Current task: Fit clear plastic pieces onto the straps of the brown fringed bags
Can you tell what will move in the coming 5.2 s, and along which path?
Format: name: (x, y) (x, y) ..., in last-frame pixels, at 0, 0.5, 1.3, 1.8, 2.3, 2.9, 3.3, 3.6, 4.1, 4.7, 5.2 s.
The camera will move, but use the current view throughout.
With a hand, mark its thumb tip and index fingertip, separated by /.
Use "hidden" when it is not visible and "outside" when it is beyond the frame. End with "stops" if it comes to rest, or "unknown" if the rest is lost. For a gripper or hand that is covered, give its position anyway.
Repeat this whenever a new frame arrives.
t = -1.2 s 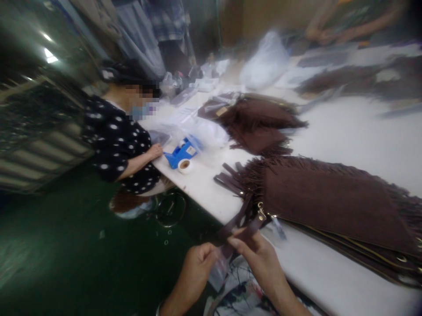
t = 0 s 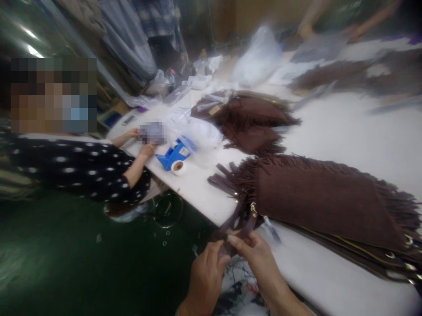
clear plastic sleeve: (224, 265) (229, 260) (242, 245) (246, 240) (246, 245) (245, 245) (249, 247) (249, 247) (236, 245) (232, 243) (231, 241)
left hand: (225, 257)/(225, 244) (232, 251)/(236, 254) (241, 229)/(248, 223) (246, 211)/(248, 206) (251, 213)/(254, 215) (259, 206)/(259, 211) (259, 215)/(254, 222) (256, 212)/(257, 219) (245, 234)/(248, 241) (242, 226)/(243, 236) (240, 223)/(240, 235)
right hand: (232, 236)/(232, 234) (240, 232)/(238, 234) (252, 226)/(251, 232) (259, 228)/(252, 226) (254, 234)/(252, 242) (254, 235)/(253, 244) (256, 239)/(256, 249) (254, 238)/(257, 251) (253, 233)/(251, 240) (259, 219)/(249, 210) (254, 222)/(252, 219)

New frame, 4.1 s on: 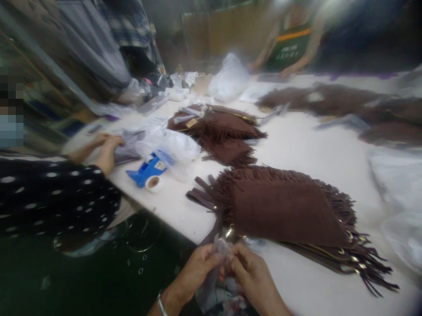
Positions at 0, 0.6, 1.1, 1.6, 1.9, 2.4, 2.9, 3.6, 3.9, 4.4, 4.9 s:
clear plastic sleeve: (216, 269) (212, 267) (210, 264) (211, 264) (208, 267) (215, 270) (221, 255) (231, 257) (234, 258) (236, 260) (229, 289)
left hand: (224, 255)/(228, 261) (221, 245)/(223, 255) (219, 241)/(220, 254) (219, 241)/(222, 255) (216, 243)/(224, 257) (231, 256)/(227, 254) (227, 254)/(226, 256) (231, 245)/(232, 255) (236, 239)/(239, 243) (240, 234)/(241, 235) (246, 240)/(247, 240)
right hand: (232, 252)/(230, 259) (237, 234)/(227, 226) (232, 238)/(230, 235) (234, 240)/(235, 242) (235, 238)/(235, 241) (236, 235)/(235, 240) (237, 232)/(232, 238) (240, 236)/(236, 243) (241, 236)/(238, 241) (252, 249)/(238, 231) (248, 257)/(239, 233)

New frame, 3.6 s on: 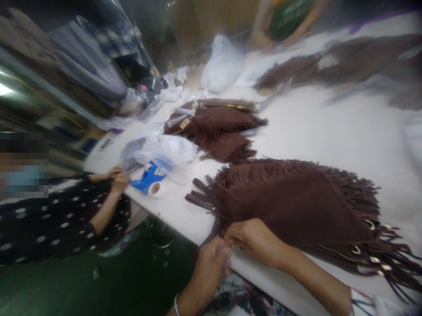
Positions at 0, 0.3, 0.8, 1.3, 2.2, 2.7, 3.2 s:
brown fringed bag with wrist strap: (286, 205) (285, 204) (283, 202) (280, 204) (279, 208) (276, 212) (274, 198)
clear plastic sleeve: (226, 262) (228, 262) (231, 265) (225, 293) (230, 293) (235, 277) (246, 270)
left hand: (227, 248)/(229, 258) (230, 242)/(235, 245) (235, 237)/(238, 237) (241, 243)/(244, 242) (236, 264)/(237, 263) (244, 252)/(242, 252) (262, 236)/(260, 241)
right hand: (234, 240)/(230, 247) (235, 240)/(231, 245) (246, 253)/(231, 235) (244, 260)/(234, 236) (258, 274)/(251, 262) (277, 236)/(267, 217) (290, 188)/(280, 189)

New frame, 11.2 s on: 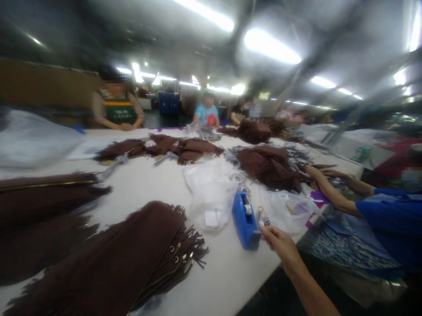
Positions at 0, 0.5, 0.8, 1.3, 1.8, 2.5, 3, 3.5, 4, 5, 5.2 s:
piece of clear tape: (258, 228) (237, 256) outside outside outside outside outside hidden hidden hidden hidden
right hand: (261, 228)/(261, 236) (237, 262)/(237, 263) outside outside outside outside outside outside outside outside unknown

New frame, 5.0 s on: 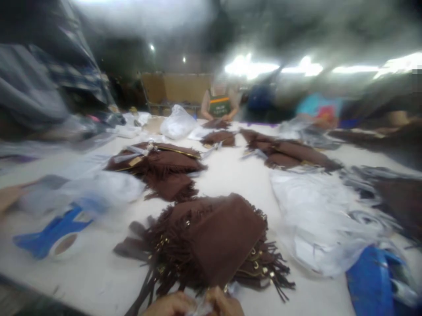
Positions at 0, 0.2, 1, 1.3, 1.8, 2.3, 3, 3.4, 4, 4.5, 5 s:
clear plastic sleeve: (200, 307) (197, 312) outside outside outside outside outside outside outside outside outside

